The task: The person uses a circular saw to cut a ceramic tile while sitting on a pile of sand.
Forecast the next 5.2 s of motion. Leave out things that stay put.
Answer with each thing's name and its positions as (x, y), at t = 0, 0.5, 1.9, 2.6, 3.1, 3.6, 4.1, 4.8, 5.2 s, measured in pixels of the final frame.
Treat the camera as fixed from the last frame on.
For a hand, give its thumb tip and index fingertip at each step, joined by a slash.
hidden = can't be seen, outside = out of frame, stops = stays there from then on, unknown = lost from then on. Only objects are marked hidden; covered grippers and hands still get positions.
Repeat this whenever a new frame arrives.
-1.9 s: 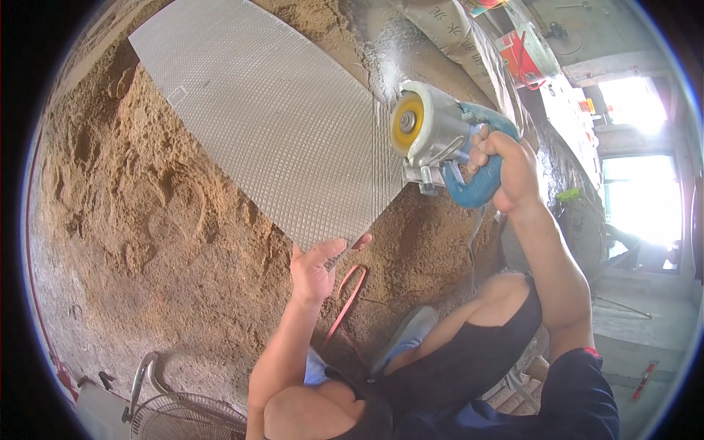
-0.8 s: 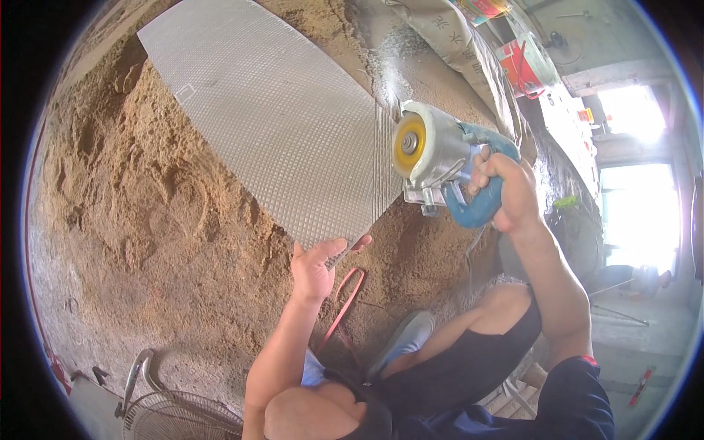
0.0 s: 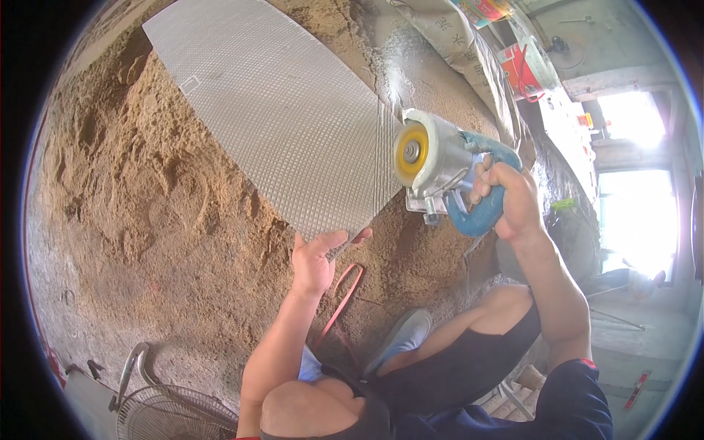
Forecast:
circular saw with blue handle and yellow blade: (451, 166) (452, 173) (454, 197) (456, 128) (451, 124) (449, 126) (448, 133) (450, 141) (451, 146)
left hand: (339, 235)/(348, 212) (339, 235)/(349, 215) (339, 233)/(346, 212) (333, 240)/(336, 209) (332, 242)/(336, 208) (332, 242)/(334, 207) (334, 240)/(339, 210) stops
right hand: (488, 174)/(487, 170) (489, 182)/(487, 174) (495, 205)/(492, 196) (488, 140)/(488, 136) (481, 131)/(480, 130) (479, 133)/(475, 125) (482, 138)/(476, 132) (484, 148)/(473, 133) (486, 153)/(477, 141)

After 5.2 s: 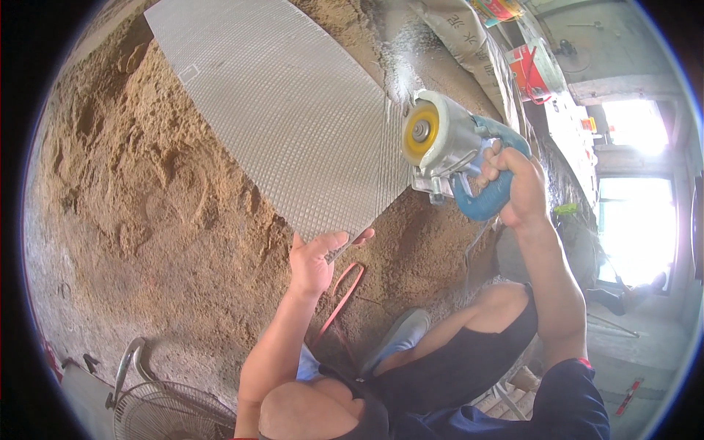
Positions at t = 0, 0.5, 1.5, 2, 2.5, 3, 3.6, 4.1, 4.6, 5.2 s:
circular saw with blue handle and yellow blade: (461, 147) (461, 155) (462, 174) (462, 180) (462, 190) (474, 156) (459, 126) (458, 125) (458, 129) (460, 137)
right hand: (497, 157)/(488, 144) (498, 167)/(494, 156) (502, 185)/(496, 172) (505, 193)/(500, 181) (507, 201)/(501, 190) (512, 170)/(507, 159) (494, 135)/(486, 122) (492, 133)/(486, 123) (493, 137)/(486, 127) (494, 146)/(488, 137)

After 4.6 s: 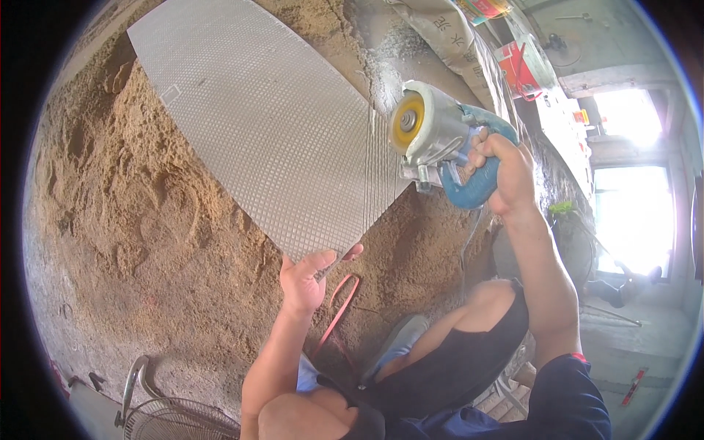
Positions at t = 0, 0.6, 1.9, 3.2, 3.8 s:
circular saw with blue handle and yellow blade: (448, 137) (450, 146) (451, 165) (453, 187) (455, 200)
right hand: (483, 143)/(476, 133) (485, 153)/(479, 144) (489, 174)/(481, 162) (494, 197)/(491, 190) (499, 207)/(495, 197)

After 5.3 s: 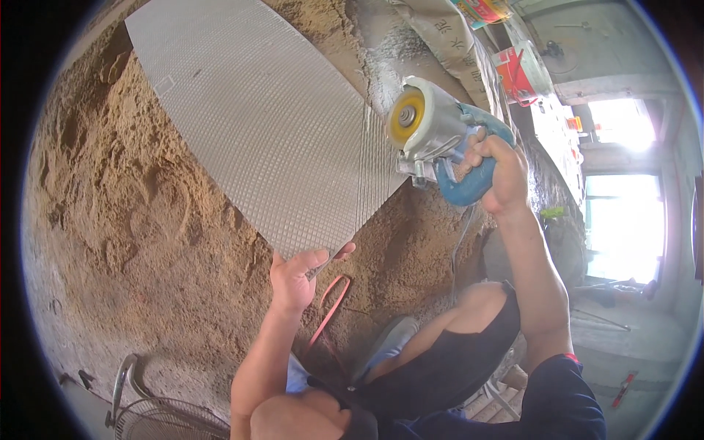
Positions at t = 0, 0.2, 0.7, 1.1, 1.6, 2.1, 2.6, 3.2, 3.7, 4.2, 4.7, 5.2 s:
circular saw with blue handle and yellow blade: (444, 134) (445, 138) (446, 145) (446, 151) (447, 157) (447, 166) (448, 175) (449, 186) (450, 195) (460, 146) (447, 134) (447, 135)
right hand: (480, 145)/(470, 128) (482, 149)/(471, 132) (483, 157)/(473, 141) (483, 163)/(478, 150) (485, 170)/(480, 157) (488, 180)/(480, 166) (489, 186)/(484, 177) (491, 200)/(485, 186) (493, 209)/(487, 196) (495, 160)/(493, 150) (484, 143)/(475, 127) (484, 145)/(480, 132)

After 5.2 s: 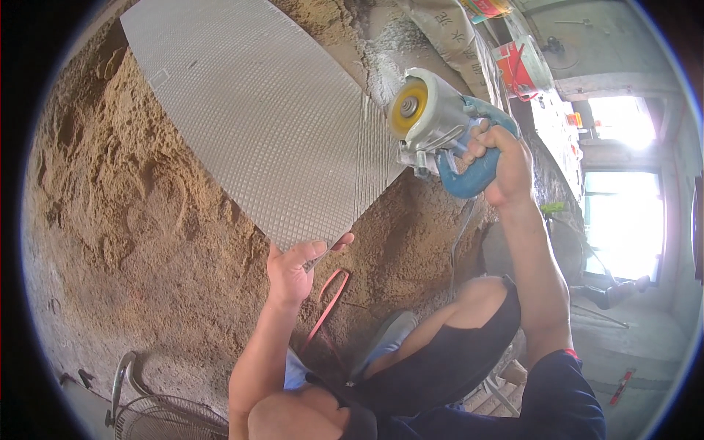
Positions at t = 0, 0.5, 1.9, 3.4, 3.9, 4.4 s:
circular saw with blue handle and yellow blade: (447, 126) (445, 130) (447, 145) (467, 177) (475, 191) (415, 190)
large grey ceramic tile: (262, 106) (261, 107) hidden (261, 97) (218, 119) (191, 138)
right hand: (484, 138)/(480, 124) (484, 141)/(480, 128) (487, 155)/(483, 145) (509, 193)/(506, 180) (524, 212)/(515, 194) (485, 210)/(464, 185)

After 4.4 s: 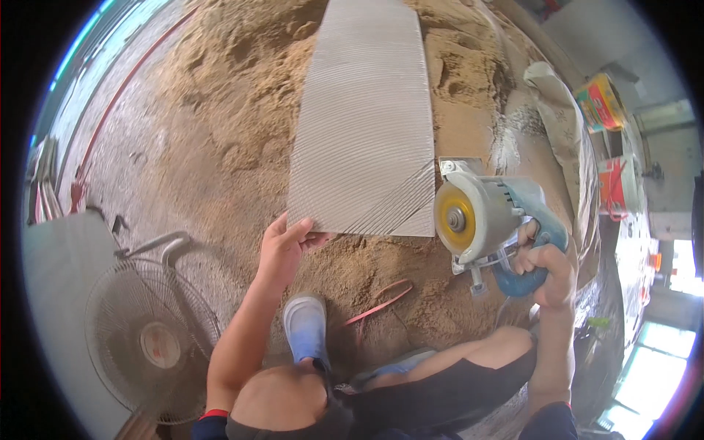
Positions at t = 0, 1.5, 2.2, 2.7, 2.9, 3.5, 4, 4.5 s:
circular saw with blue handle and yellow blade: (497, 222) (493, 218) (453, 169) (451, 170) (452, 170) (451, 176) stops
large grey ceramic tile: (363, 119) (356, 114) (345, 125) (341, 128) stops
left hand: (304, 218)/(312, 212) (289, 219)/(309, 209) (330, 224)/(350, 227) stops
right hand: (539, 254)/(531, 233) (537, 257)/(535, 242) (488, 190)/(483, 183) (486, 193)/(482, 176) (487, 193)/(482, 177) (487, 197)/(481, 188) stops

